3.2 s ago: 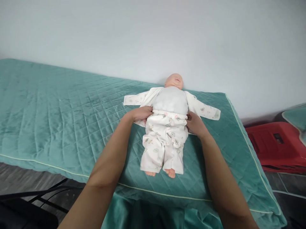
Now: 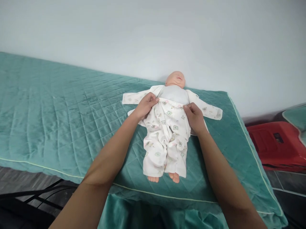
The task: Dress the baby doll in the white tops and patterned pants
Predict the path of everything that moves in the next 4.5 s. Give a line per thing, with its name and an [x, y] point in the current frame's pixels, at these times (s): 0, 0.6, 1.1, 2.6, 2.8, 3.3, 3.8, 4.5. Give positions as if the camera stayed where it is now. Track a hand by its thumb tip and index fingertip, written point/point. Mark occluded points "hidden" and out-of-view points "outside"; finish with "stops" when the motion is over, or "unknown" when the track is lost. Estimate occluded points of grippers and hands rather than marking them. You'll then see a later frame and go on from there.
left hand: [160, 99]/[154, 101] [155, 111]/[155, 108] [156, 109]/[153, 107] [154, 110]/[156, 108] [153, 112]/[157, 110] [159, 111]/[162, 106] [159, 111]/[161, 108] [159, 109]/[162, 106]
right hand: [184, 106]/[187, 113] [190, 111]/[191, 112] [188, 116]/[189, 115] [186, 115]/[187, 114] [187, 116]/[190, 116] [187, 112]/[188, 113] [187, 109]/[185, 110] [188, 109]/[185, 107]

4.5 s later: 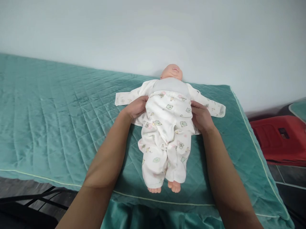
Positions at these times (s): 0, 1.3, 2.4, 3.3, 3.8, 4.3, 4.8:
left hand: [155, 108]/[158, 105] [159, 108]/[162, 103] [159, 107]/[162, 101] [157, 109]/[162, 104] [158, 107]/[161, 105] [154, 106]/[157, 106] [154, 94]/[156, 92]
right hand: [187, 107]/[184, 105] [184, 109]/[181, 103] [183, 110]/[181, 102] [180, 112]/[182, 108] [184, 109]/[179, 104] [186, 107]/[188, 102] [186, 106]/[189, 100]

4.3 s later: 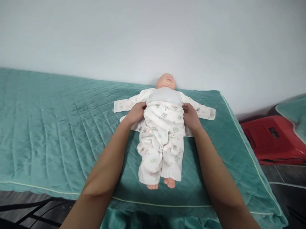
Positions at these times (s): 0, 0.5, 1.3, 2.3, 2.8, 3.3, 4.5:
white patterned baby pants: [162, 140] [162, 139] [161, 143] [162, 135] [162, 135] [164, 127] [163, 129]
left hand: [150, 112]/[152, 112] [149, 101]/[151, 99] [160, 111]/[158, 110] [157, 96]/[154, 97] [155, 94]/[154, 96] [154, 90]/[153, 90] [145, 107]/[146, 108]
right hand: [179, 112]/[181, 107] [180, 110]/[182, 105] [170, 113]/[177, 111] [173, 95]/[176, 101] [171, 98]/[176, 104] [173, 91]/[177, 97] [180, 105]/[181, 111]

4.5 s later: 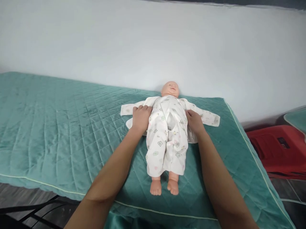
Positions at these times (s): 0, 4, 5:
right hand: [185, 112]/[185, 117] [176, 112]/[174, 112] [175, 116]/[175, 117]

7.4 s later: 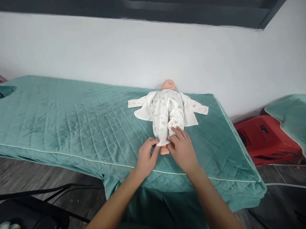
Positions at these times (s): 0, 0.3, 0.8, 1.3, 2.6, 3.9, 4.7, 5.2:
left hand: [158, 145]/[161, 144] [147, 150]/[148, 149] [159, 154]/[164, 148] [172, 140]/[174, 138] [156, 149]/[158, 149] [155, 123]/[159, 120] [141, 113]/[136, 111] [138, 111]/[138, 111]
right hand: [170, 143]/[168, 143] [165, 152]/[164, 154] [181, 153]/[178, 144] [182, 142]/[179, 142] [186, 154]/[183, 146] [181, 127]/[174, 130] [191, 115]/[192, 114] [197, 108]/[195, 109]

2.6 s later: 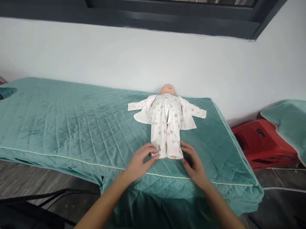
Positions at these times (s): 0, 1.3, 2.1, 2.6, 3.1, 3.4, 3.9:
white long-sleeved baby top: [185, 111] [185, 111] [184, 112] [184, 112] [179, 110] [165, 107] [166, 108]
left hand: [155, 153]/[157, 152] [154, 127]/[158, 124] [140, 116]/[136, 114] [138, 114]/[138, 115] [135, 114]/[136, 115] [140, 106]/[142, 103] [166, 128]/[171, 119]
right hand: [184, 158]/[181, 149] [179, 131]/[172, 134] [189, 119]/[191, 118] [194, 112]/[193, 113] [187, 114]/[187, 114] [184, 115]/[184, 115] [182, 114]/[183, 115]

